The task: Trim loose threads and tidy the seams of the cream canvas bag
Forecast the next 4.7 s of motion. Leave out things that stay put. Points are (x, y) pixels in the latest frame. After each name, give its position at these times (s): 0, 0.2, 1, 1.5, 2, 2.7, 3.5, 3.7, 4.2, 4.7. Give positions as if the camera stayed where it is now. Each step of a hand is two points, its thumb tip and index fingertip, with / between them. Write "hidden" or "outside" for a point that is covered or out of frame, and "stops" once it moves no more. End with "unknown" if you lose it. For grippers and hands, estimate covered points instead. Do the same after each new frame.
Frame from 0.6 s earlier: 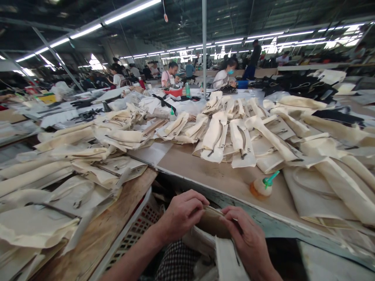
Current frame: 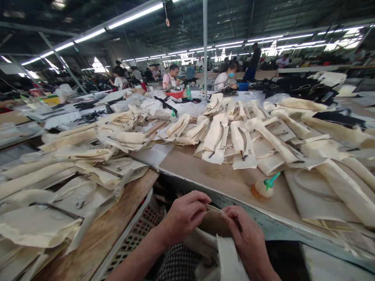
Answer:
cream canvas bag: (219, 249) (219, 249) (218, 248) (218, 247) (216, 242) (213, 232) (213, 235) (214, 238) (214, 236) (219, 243)
left hand: (203, 211)/(207, 217) (207, 219)/(207, 217) (210, 215)/(212, 221) (204, 213)/(206, 219) (208, 205)/(209, 210) (210, 198)/(211, 204) (208, 201)/(207, 206) (210, 202)/(206, 207) (209, 202)/(207, 201) (216, 210)/(213, 211)
right hand: (225, 216)/(225, 224) (226, 217)/(223, 222) (224, 215)/(220, 214) (222, 214)/(220, 219) (221, 210)/(220, 215) (221, 203)/(220, 207) (222, 205)/(221, 211) (223, 208)/(222, 215) (223, 207)/(223, 214) (226, 218)/(231, 215)

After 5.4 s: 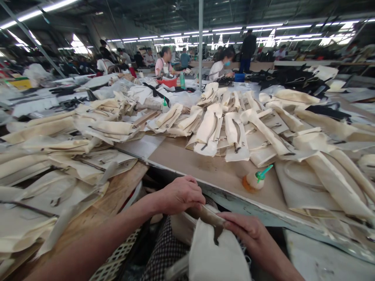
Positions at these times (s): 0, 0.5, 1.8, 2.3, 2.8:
cream canvas bag: (210, 244) (206, 248) (197, 235) (204, 240) (207, 237)
left hand: (203, 206)/(201, 209) (202, 210)/(203, 212) (181, 209)/(183, 206) (188, 203)/(189, 208) (189, 203)/(190, 210)
right hand: (224, 223)/(214, 220) (220, 236)/(215, 244) (214, 224)/(209, 229) (214, 221)/(206, 216) (214, 216)/(207, 220)

